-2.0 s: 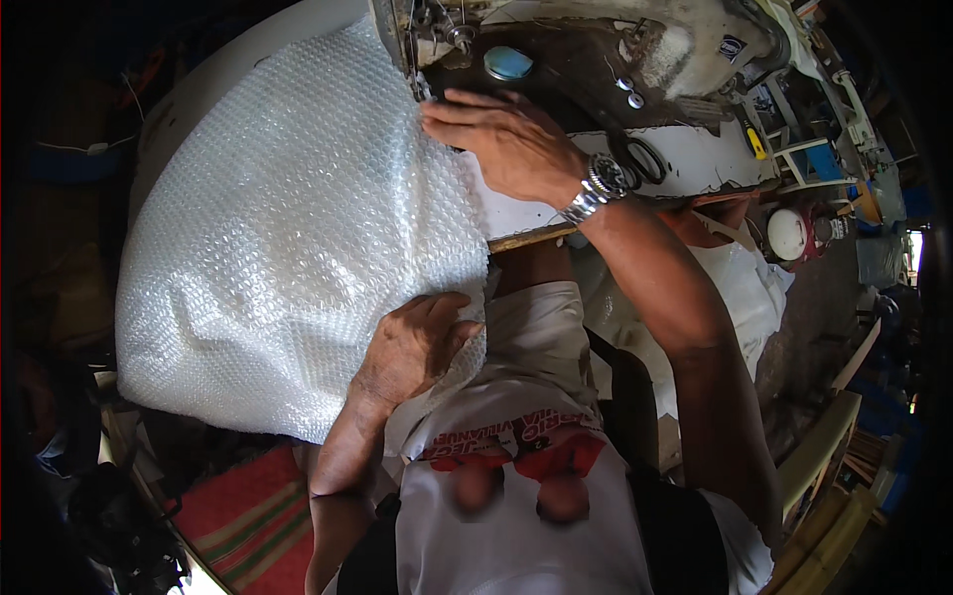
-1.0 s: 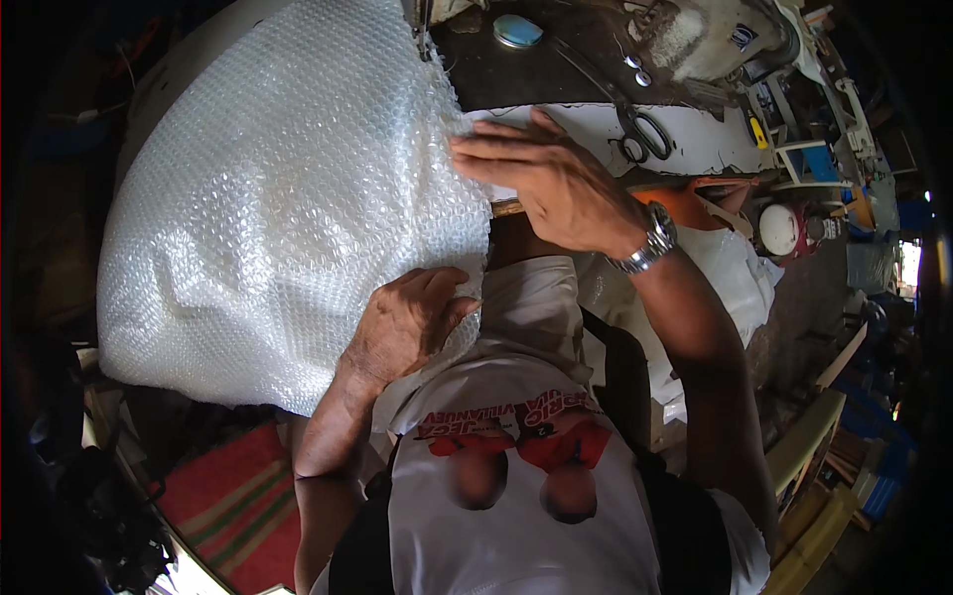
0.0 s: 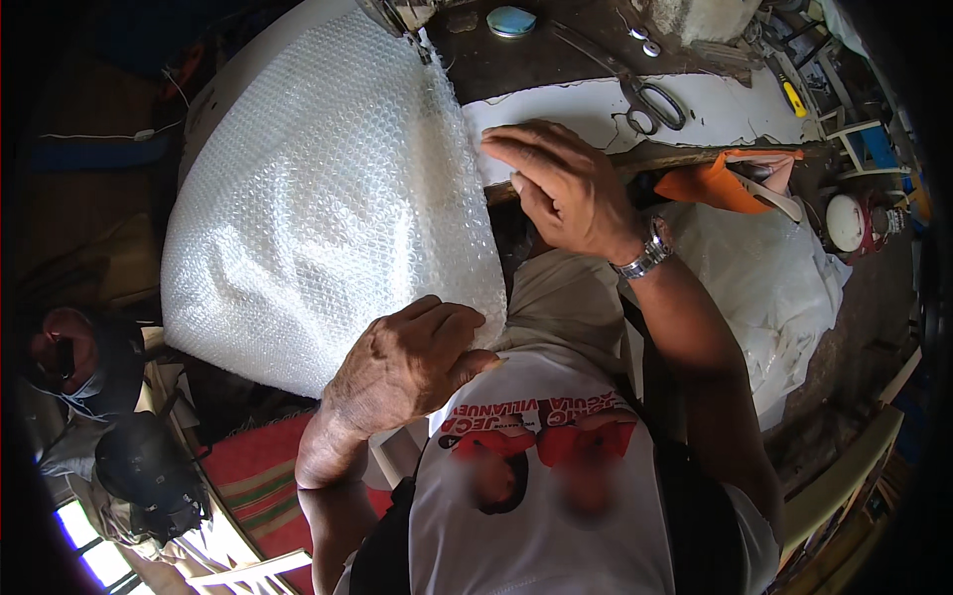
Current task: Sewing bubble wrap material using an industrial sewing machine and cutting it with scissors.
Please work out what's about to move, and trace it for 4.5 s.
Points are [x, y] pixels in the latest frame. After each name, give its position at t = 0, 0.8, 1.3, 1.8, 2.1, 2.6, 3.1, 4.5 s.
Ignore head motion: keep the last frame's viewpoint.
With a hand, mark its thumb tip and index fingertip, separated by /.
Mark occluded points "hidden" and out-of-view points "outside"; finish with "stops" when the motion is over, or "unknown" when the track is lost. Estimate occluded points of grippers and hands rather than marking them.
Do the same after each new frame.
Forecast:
bubble wrap sheet: [335, 205] [354, 227] [341, 209] [335, 199] [327, 211] [325, 179] [312, 153] [286, 192]
left hand: [494, 365]/[471, 330] [393, 135]/[383, 99] [397, 41]/[404, 20] [391, 31]/[398, 6] [378, 36]/[394, 2] [373, 12]/outside outside [394, 331]/[363, 288]
right hand: [524, 175]/[491, 141] [493, 206]/[462, 186] [487, 204]/[458, 190] [477, 188]/[445, 177] [459, 182]/[440, 172] [452, 134]/[430, 127] [446, 104]/[422, 95] [412, 331]/[392, 300]

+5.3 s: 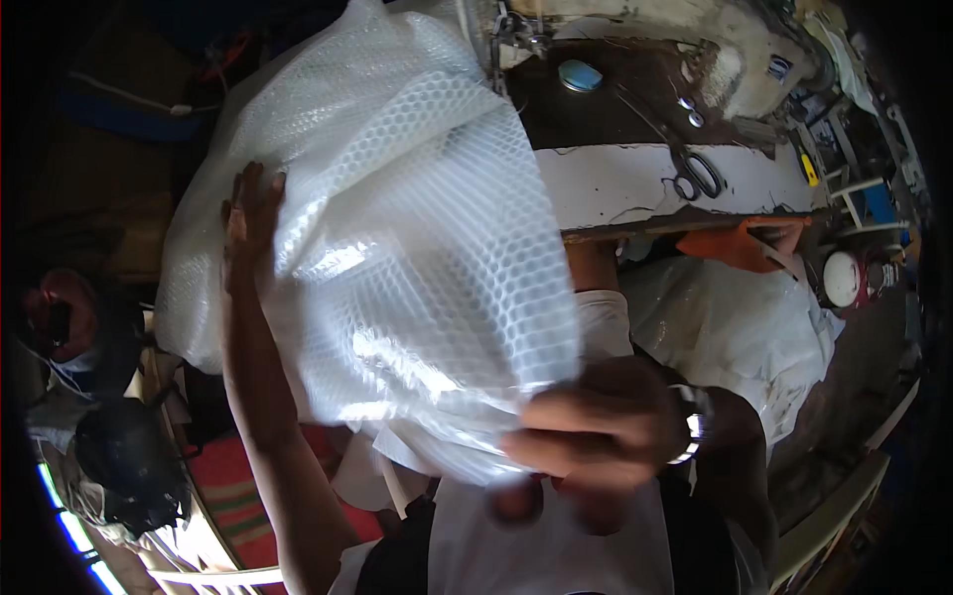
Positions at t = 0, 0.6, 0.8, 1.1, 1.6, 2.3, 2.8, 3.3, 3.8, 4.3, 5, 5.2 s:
bubble wrap sheet: [380, 245] [372, 232] [386, 206] [378, 236] [377, 217] [374, 201] [371, 198] [375, 197] [387, 194] [392, 205] [403, 213] [409, 202]
left hand: [284, 187]/[261, 165] [441, 181]/[429, 122] [427, 226]/[408, 146] [380, 208]/[339, 155] [475, 368]/[475, 348] [468, 325]/[493, 283] [467, 322]/[487, 288] [465, 319]/[485, 289] [471, 337]/[490, 307] [492, 366]/[510, 324] [484, 66]/[476, 49] [476, 72]/[475, 57]
right hand: [529, 434]/[511, 423] [542, 375]/[530, 360] [536, 381]/[527, 363] [545, 384]/[535, 366] [552, 379]/[542, 364] [553, 131]/[522, 120] [565, 152]/[527, 140] [569, 152]/[529, 146] [577, 193]/[549, 156] [557, 252]/[530, 191] [558, 237]/[540, 194] [545, 243]/[529, 197]

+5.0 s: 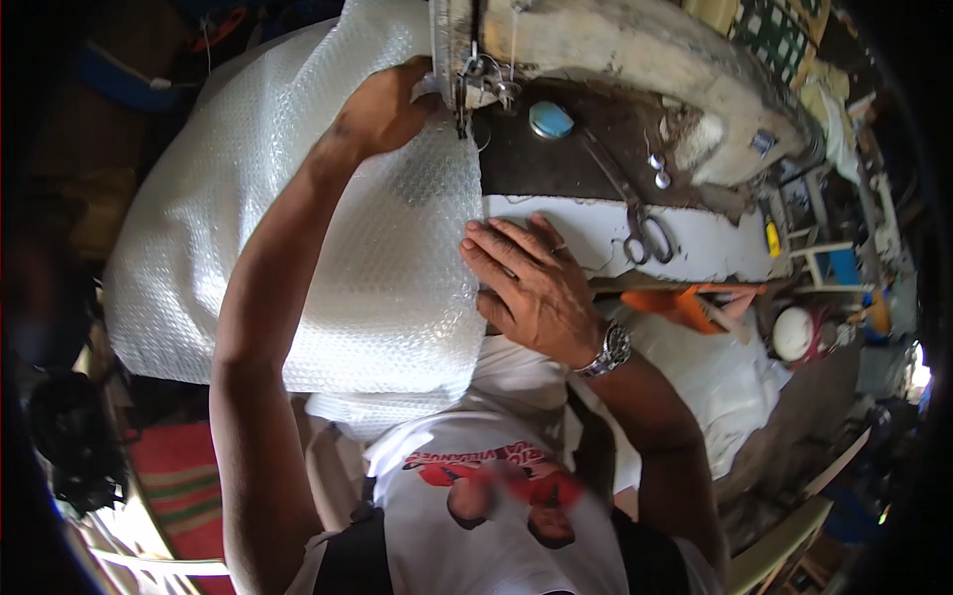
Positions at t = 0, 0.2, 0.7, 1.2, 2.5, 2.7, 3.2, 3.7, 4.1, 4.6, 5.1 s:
bubble wrap sheet: [340, 245] [348, 233] [345, 221] [343, 201] [303, 224] [291, 240] [258, 260] [273, 258] [277, 261] [269, 254] [285, 281]
left hand: [438, 105]/[436, 84] [433, 107]/[436, 89] [437, 107]/[447, 85] [425, 95]/[437, 76] [185, 187]/[149, 177] [155, 360]/[169, 372] [194, 314]/[219, 300] [198, 328]/[190, 304] [115, 193]/[102, 183] [188, 213]/[169, 202] [141, 292]/[135, 294]
right hand: [483, 296]/[469, 251] [466, 302]/[457, 253] [470, 296]/[464, 244] [461, 280]/[456, 221] [492, 222]/[485, 184] [471, 382]/[467, 366] [391, 402]/[375, 358] [408, 424]/[392, 395] [508, 519]/[442, 477] [391, 465]/[378, 372] [373, 489]/[362, 472]

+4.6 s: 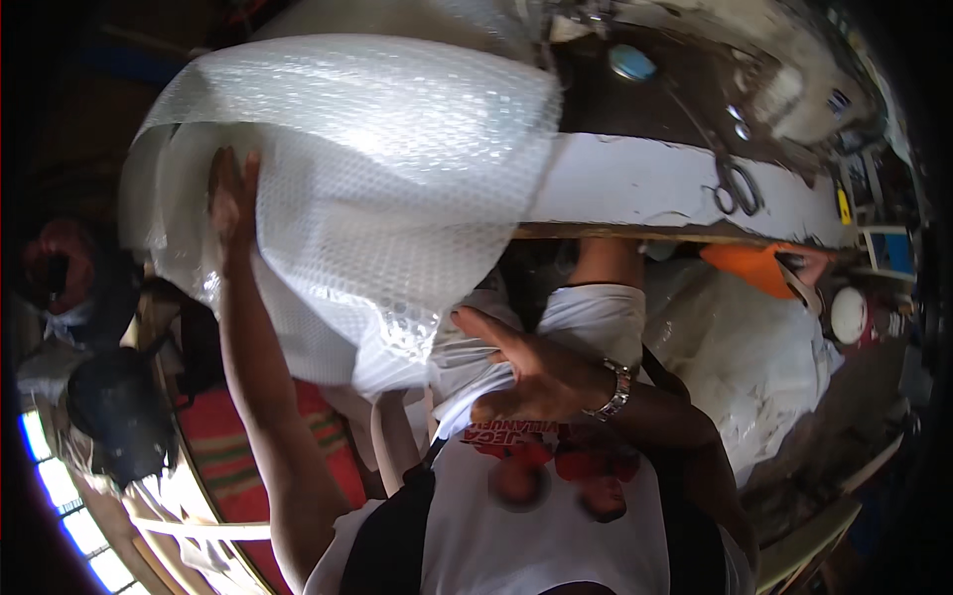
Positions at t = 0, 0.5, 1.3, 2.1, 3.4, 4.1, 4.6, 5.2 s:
bubble wrap sheet: [350, 186] [367, 214] [393, 155] [374, 155] [354, 168] [355, 163] [415, 164] [425, 161]
left hand: [252, 159]/[229, 152] [197, 244]/[191, 247] [438, 228]/[475, 197] [478, 256]/[536, 213] [491, 248]/[536, 215] [528, 224]/[528, 182] [530, 47]/[534, 36] [521, 56]/[533, 35]
right hand: [477, 415]/[465, 314] [450, 443]/[439, 424] [504, 306]/[520, 309] [600, 164]/[572, 138] [591, 208]/[555, 172] [570, 254]/[555, 210] [553, 265]/[553, 226] [569, 256]/[563, 232]

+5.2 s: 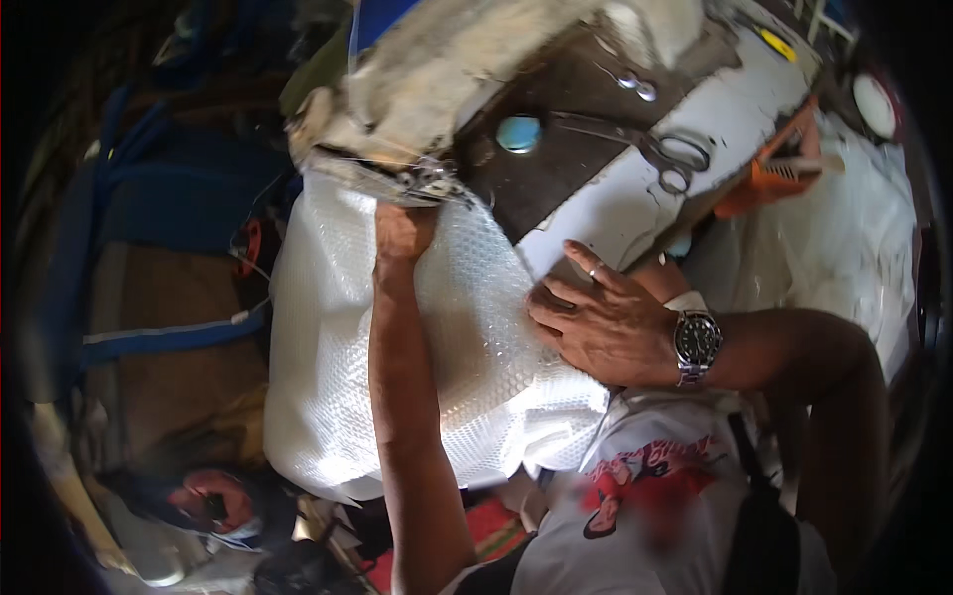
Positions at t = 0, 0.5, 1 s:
bubble wrap sheet: [424, 335] [409, 325] [401, 306]
left hand: [445, 192]/[440, 167] [413, 171]/[413, 148] [398, 152]/[399, 134]
right hand: [561, 344]/[548, 326] [542, 338]/[514, 291] [530, 287]/[493, 246]

